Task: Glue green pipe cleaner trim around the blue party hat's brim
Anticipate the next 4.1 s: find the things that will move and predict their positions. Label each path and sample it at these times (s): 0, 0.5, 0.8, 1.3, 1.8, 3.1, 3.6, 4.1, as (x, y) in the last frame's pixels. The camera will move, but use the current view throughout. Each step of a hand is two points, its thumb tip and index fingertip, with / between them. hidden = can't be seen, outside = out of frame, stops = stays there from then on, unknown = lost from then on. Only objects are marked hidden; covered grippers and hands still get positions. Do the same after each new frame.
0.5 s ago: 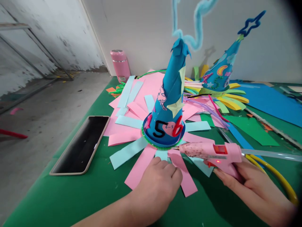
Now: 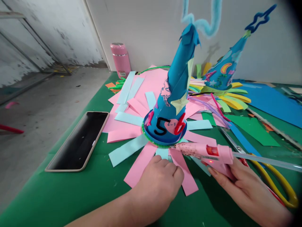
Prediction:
pink hot glue gun: (210, 154) (212, 154) (211, 153) (214, 153) (212, 153) hidden (281, 123) (286, 126)
left hand: (168, 180)/(176, 179) (169, 178)/(175, 179) (170, 179)/(176, 179) (170, 178)/(176, 179) (170, 178)/(176, 179) (174, 174)/(176, 176) (175, 172)/(182, 175) (176, 172)/(182, 176)

